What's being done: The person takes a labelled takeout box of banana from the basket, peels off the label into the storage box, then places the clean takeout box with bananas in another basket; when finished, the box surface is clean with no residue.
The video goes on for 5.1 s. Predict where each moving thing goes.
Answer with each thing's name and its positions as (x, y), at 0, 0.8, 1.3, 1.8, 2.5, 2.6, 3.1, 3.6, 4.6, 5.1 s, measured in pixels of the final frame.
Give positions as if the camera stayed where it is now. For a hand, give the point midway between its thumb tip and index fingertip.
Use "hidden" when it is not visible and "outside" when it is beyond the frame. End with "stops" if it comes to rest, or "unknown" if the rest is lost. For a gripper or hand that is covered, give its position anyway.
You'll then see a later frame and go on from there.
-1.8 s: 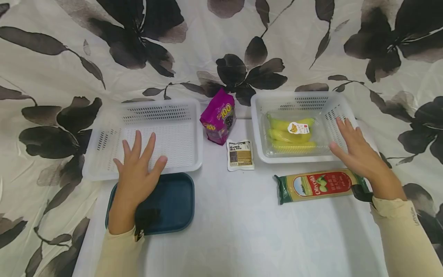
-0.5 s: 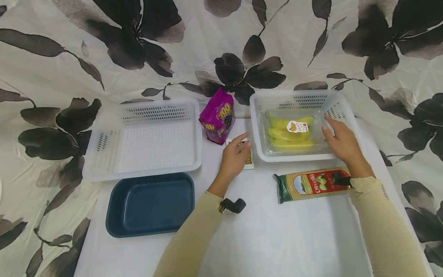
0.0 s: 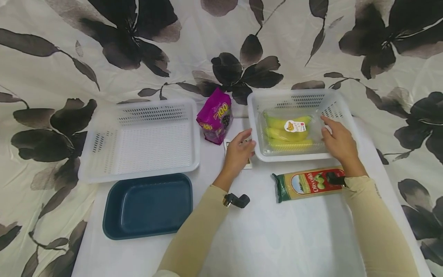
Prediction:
clear plastic box of bananas: (290, 131) (297, 130) (305, 127) (302, 138) (291, 174) (288, 181) (264, 206) (245, 205) (235, 197) (236, 197)
white banana label sticker: (295, 126) (301, 123) (310, 120) (307, 131) (293, 166) (291, 172) (265, 197) (245, 198) (236, 194) (235, 193)
right hand: (315, 121) (322, 122) (335, 120) (334, 130) (322, 163) (319, 168) (291, 188) (268, 192) (257, 192) (256, 192)

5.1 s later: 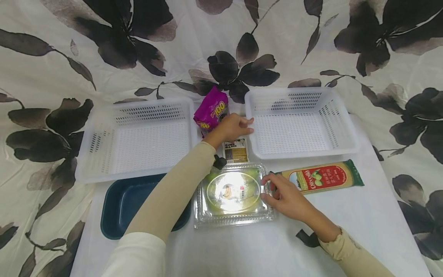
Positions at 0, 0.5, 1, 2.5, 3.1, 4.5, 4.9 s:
white banana label sticker: (233, 192) (233, 192) (233, 192) (233, 191) (228, 185) (166, 187) (150, 201)
left hand: (246, 125) (239, 133) (215, 173) (211, 189) (211, 189) (99, 189) (101, 193)
right hand: (253, 190) (254, 188) (236, 182) (222, 187) (222, 177) (162, 187) (147, 199)

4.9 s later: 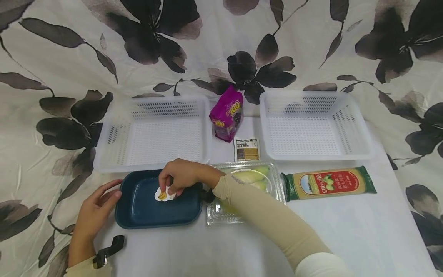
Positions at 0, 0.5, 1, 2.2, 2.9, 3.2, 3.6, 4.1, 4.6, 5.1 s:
white banana label sticker: (165, 195) (158, 202) (150, 203) (154, 202) (154, 201) (154, 201) (155, 201) stops
left hand: (117, 184) (123, 184) (120, 186) (120, 186) (120, 186) (120, 185) (119, 185) (118, 183) (138, 180) (198, 184)
right hand: (162, 192) (156, 199) (147, 201) (148, 200) (154, 198) (152, 197) (159, 201) (213, 182) (264, 173) (266, 182)

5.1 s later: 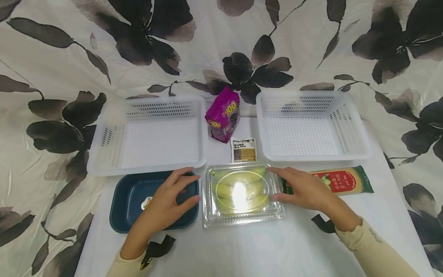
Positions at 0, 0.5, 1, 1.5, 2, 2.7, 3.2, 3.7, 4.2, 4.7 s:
clear plastic box of bananas: (242, 194) (242, 194) (242, 193) (243, 193) (245, 196) (208, 164) (164, 133) (148, 135) (147, 138) (152, 140)
left hand: (194, 187) (211, 193) (212, 192) (212, 191) (214, 191) (170, 162) (128, 129) (113, 130) (116, 133) (122, 136)
right hand: (263, 183) (261, 187) (261, 189) (262, 190) (265, 192) (234, 156) (186, 121) (169, 120) (166, 128) (168, 131)

